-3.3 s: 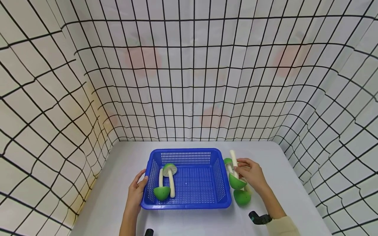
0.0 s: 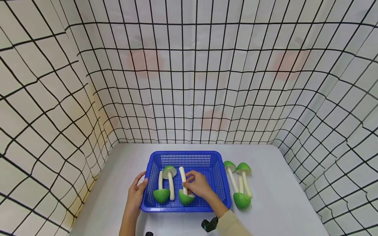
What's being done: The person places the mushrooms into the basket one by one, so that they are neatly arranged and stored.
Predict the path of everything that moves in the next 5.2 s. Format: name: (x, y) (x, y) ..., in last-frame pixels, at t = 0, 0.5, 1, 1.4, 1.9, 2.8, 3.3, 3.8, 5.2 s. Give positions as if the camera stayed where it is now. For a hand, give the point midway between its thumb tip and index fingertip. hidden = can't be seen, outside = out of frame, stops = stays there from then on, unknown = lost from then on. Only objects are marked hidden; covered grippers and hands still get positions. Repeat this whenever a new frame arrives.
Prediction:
right hand: (186, 180) (181, 182) (182, 184) (182, 184) (185, 180) (197, 176) (205, 173) (216, 171) (245, 174)

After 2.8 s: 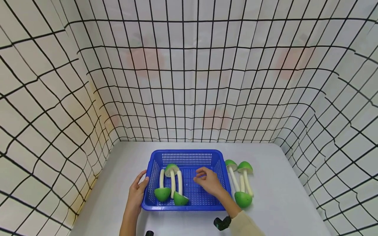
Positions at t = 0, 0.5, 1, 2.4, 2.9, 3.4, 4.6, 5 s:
right hand: (198, 175) (206, 172) (216, 170) (246, 174) (251, 179) (252, 183) stops

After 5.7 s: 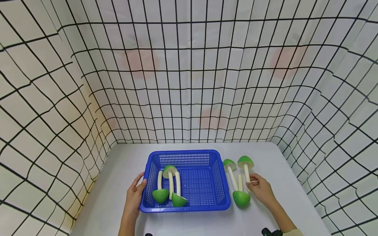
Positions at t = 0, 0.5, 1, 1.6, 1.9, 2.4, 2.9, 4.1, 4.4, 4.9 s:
green-capped toy mushroom: (246, 170) (243, 167) (238, 164) (228, 163) (223, 163) (216, 163) (209, 165) (201, 167) (199, 168) (195, 170)
right hand: (249, 179) (245, 175) (240, 173) (230, 170) (225, 170) (218, 171) (212, 172) (204, 174) (202, 176) (198, 178)

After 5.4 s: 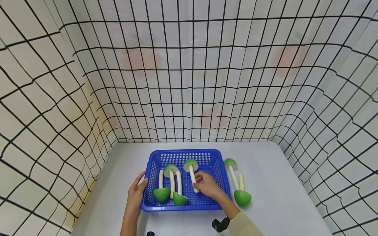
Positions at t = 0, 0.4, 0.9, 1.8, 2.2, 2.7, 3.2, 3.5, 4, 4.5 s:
green-capped toy mushroom: (192, 173) (188, 175) (188, 178) (188, 178) (187, 178) (188, 178) (188, 178) (186, 178) (188, 179) (189, 178)
right hand: (195, 181) (192, 183) (191, 186) (191, 187) (191, 187) (191, 187) (191, 187) (190, 189) (191, 186) (192, 185)

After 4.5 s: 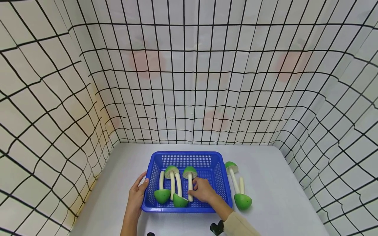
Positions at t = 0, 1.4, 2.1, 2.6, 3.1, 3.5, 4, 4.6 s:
right hand: (193, 187) (223, 170) (240, 172) (245, 177) (247, 182) (245, 185) stops

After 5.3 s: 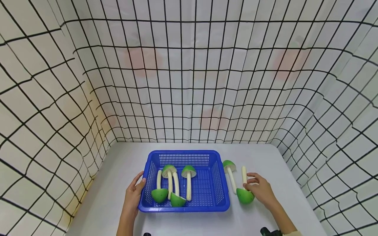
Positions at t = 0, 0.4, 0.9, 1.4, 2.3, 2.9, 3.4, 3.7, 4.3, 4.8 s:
green-capped toy mushroom: (245, 187) (243, 182) (235, 178) (226, 176) (210, 180) (206, 182) (203, 185) (201, 186) (200, 188) (197, 189)
right hand: (247, 179) (244, 173) (237, 168) (227, 167) (212, 170) (208, 172) (204, 176) (204, 177) (202, 180) (198, 180)

